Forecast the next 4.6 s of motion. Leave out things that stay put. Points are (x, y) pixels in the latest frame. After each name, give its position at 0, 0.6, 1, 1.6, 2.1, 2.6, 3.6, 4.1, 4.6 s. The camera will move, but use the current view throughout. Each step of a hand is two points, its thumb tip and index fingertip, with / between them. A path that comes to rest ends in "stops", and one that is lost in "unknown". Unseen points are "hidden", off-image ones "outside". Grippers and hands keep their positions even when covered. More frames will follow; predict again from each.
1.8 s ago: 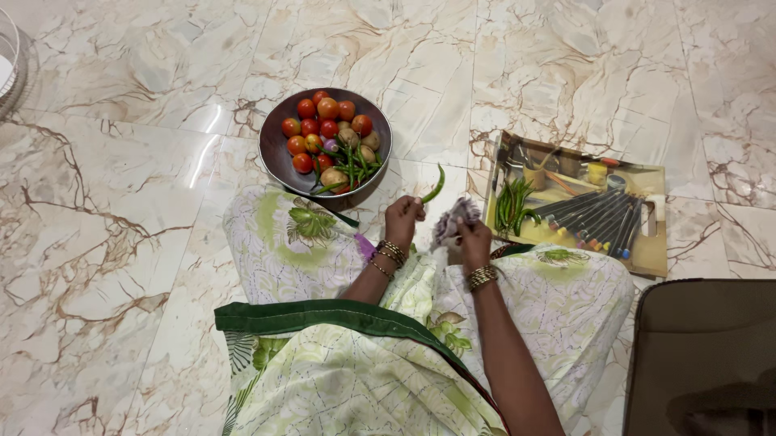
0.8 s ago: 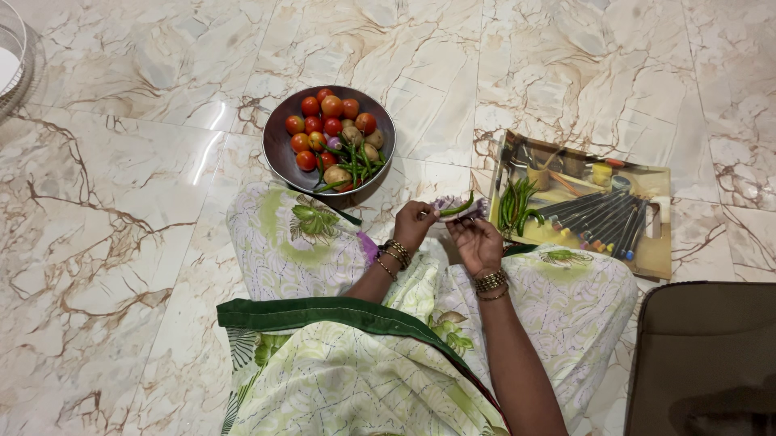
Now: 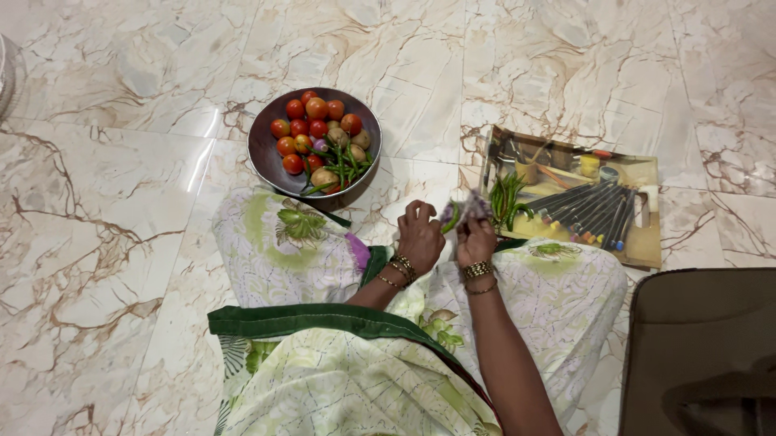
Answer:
purple checked cloth: (470, 210) (402, 241) (402, 238) (451, 213) (441, 203) (446, 220) (463, 227) (458, 184) (454, 125)
green chili: (452, 218) (483, 194) (487, 193) (487, 193) (487, 193) hidden hidden hidden hidden
green chili: hidden hidden hidden hidden hidden (379, 156) (428, 175) (393, 183) (389, 197)
left hand: (438, 236)/(435, 231) (479, 205)/(474, 212) (478, 202)/(472, 213) (312, 137)/(310, 141) (341, 155)/(333, 156) (363, 154)/(358, 154) (409, 180)/(405, 180) (372, 188)/(375, 194) (369, 200)/(372, 205)
right hand: (471, 214)/(471, 211) (407, 245)/(419, 246) (410, 240)/(418, 240) (468, 213)/(459, 207) (474, 203)/(459, 195) (456, 220)/(452, 213) (472, 223)/(468, 215) (469, 182)/(475, 176) (465, 128)/(467, 125)

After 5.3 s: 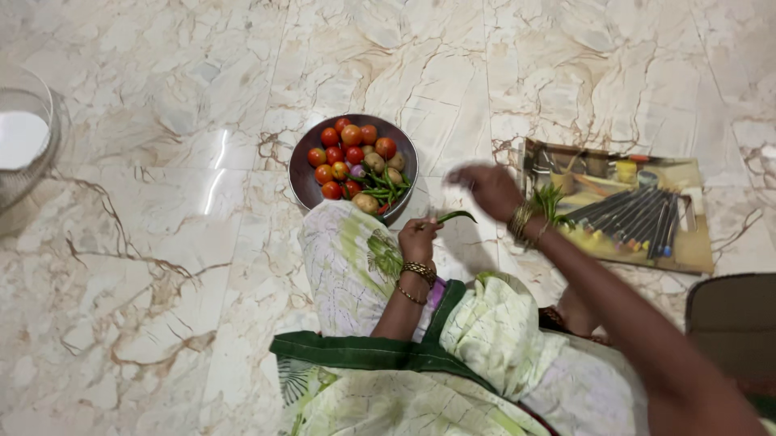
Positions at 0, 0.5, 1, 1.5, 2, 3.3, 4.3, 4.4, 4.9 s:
purple checked cloth: (458, 178) (518, 200) (506, 217) (506, 210) (503, 218) (580, 185) (503, 201) (507, 197) (517, 182)
green chili: (455, 214) (468, 207) (481, 200) (495, 193) (496, 199) (494, 166) (484, 172) (476, 170) (498, 168)
left hand: (436, 222)/(434, 221) (509, 196)/(505, 196) (505, 199)/(500, 207) (487, 187)/(487, 187) (489, 192)/(485, 192) (492, 188)/(498, 195) (482, 199)/(485, 197) (479, 197)/(482, 196) (496, 193)/(494, 193)
right hand: (458, 176)/(450, 176) (528, 213)/(524, 182) (515, 210)/(515, 198) (510, 203)/(508, 193) (504, 209)/(501, 202) (603, 182)/(590, 176) (514, 202)/(503, 185) (535, 184)/(502, 187) (522, 191)/(530, 185)

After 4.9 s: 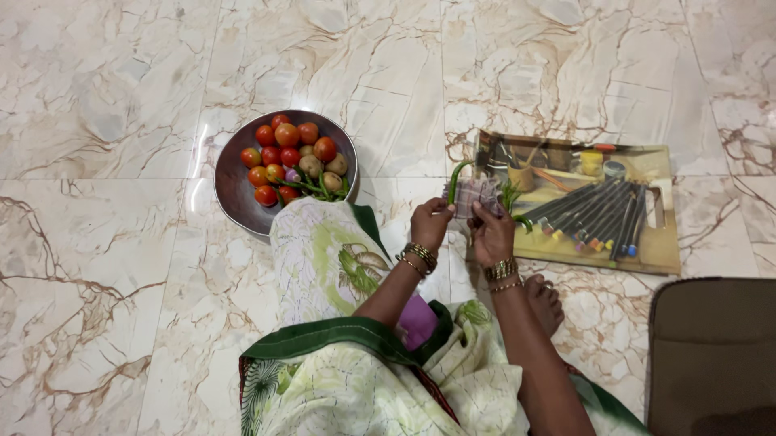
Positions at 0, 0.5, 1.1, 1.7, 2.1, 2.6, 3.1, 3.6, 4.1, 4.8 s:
purple checked cloth: (475, 196) (443, 194) (448, 203) (464, 201) (460, 202) (455, 203) (456, 199) (455, 202) (470, 197) (464, 198)
green chili: (455, 179) (450, 171) (462, 177) (464, 218) (463, 223) hidden hidden hidden (464, 217) (453, 216)
left hand: (453, 208)/(451, 207) (447, 211)/(444, 212) (453, 220)/(457, 219) (464, 228)/(454, 230) (462, 234)/(453, 238) (453, 224)/(446, 226) (452, 220)/(447, 225) (448, 227)/(449, 228) (462, 230)/(454, 233) (456, 223)/(448, 225)
right hand: (480, 207)/(489, 200) (447, 205)/(447, 192) (460, 211)/(466, 192) (476, 202)/(475, 198) (466, 205)/(467, 206) (453, 212)/(452, 210) (452, 213)/(455, 205) (452, 213)/(455, 207) (471, 199)/(475, 202) (459, 207)/(461, 203)

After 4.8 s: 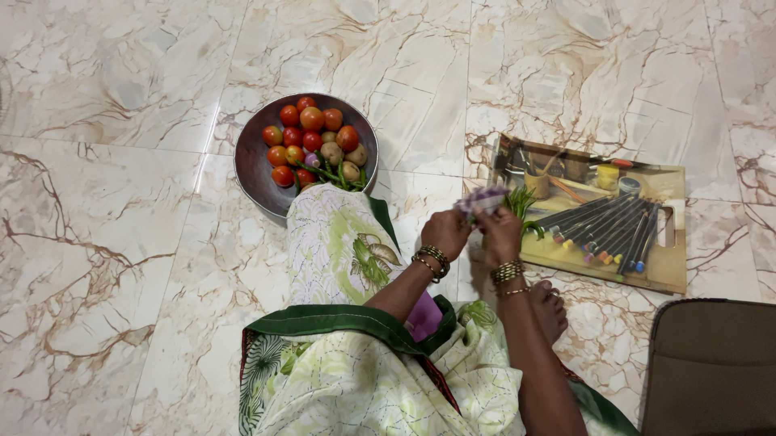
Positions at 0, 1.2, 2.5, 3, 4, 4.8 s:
purple checked cloth: (481, 201) (498, 200) (521, 196) (515, 200) (504, 180) (483, 193)
green chili: (469, 218) (487, 216) hidden hidden hidden hidden
left hand: (472, 225)/(463, 227) (483, 230)/(475, 233) (392, 242)/(400, 228) (332, 151)/(346, 151) (228, 307)/(234, 283) (457, 211)/(457, 203)
right hand: (476, 210)/(478, 206) (499, 204)/(498, 207) (516, 200)/(519, 201) (509, 208)/(513, 208) (499, 190)/(504, 185) (471, 199)/(474, 208)

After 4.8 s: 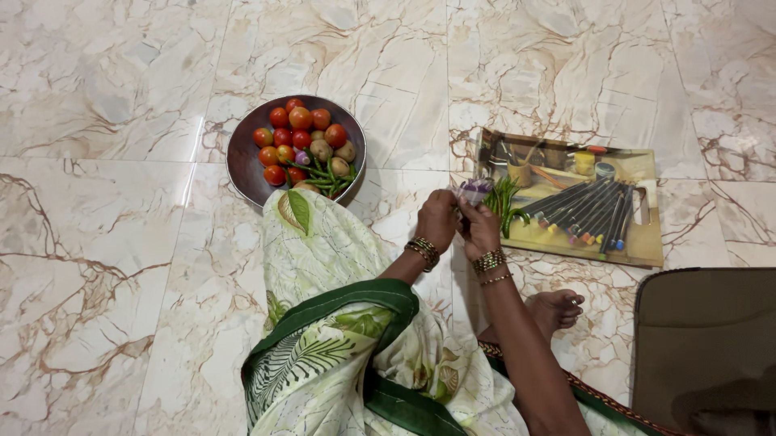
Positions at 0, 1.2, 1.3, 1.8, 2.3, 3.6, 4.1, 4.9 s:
purple checked cloth: (474, 191) (464, 201) (455, 198) (439, 195) (442, 198) (436, 206) (438, 206) (444, 207)
green chili: hidden (451, 207) (445, 196) (433, 169) (448, 175) (448, 187) (450, 187) (459, 188)
left hand: (451, 210)/(451, 201) (441, 222)/(438, 222) (435, 220)/(433, 218) (423, 202)/(424, 199) (435, 208)/(435, 207) (434, 219)/(434, 213) (432, 216)/(433, 214) (440, 215)/(441, 215)
right hand: (463, 197)/(466, 206) (458, 206)/(457, 219) (451, 204)/(449, 214) (435, 211)/(431, 204) (445, 195)/(449, 186) (439, 201)/(442, 198) (441, 199)/(443, 197) (446, 204)/(448, 210)

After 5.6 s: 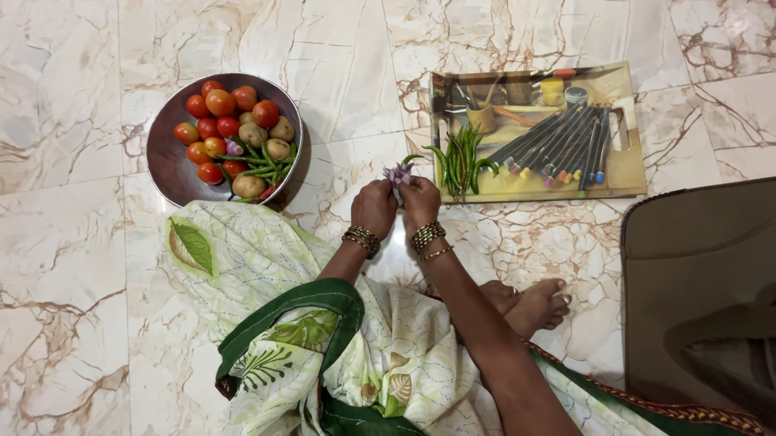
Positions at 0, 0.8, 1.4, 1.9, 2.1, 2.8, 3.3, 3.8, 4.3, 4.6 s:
purple checked cloth: (396, 178) (412, 163) (410, 165) (408, 164) (393, 178) (409, 171) (409, 170) (406, 172) (408, 171) (394, 181)
green chili: (406, 161) (423, 144) (411, 146) (405, 184) (394, 152) (407, 199) (407, 198) (406, 200) (408, 200) (394, 158)
left hand: (391, 195)/(391, 195) (402, 188)/(399, 181) (407, 194)/(404, 192) (401, 196)/(400, 193) (394, 197)/(394, 193) (405, 211)/(402, 212) (403, 210)/(401, 211) (402, 212)/(401, 213) (408, 212)/(404, 213) (390, 199)/(387, 199)
right hand: (398, 179)/(401, 178) (413, 165)/(418, 159) (409, 171)/(418, 160) (409, 167)/(417, 159) (395, 182)/(401, 172) (408, 173)/(415, 168) (409, 173)/(419, 167) (407, 177)/(414, 169) (408, 175)/(417, 169) (395, 186)/(400, 177)

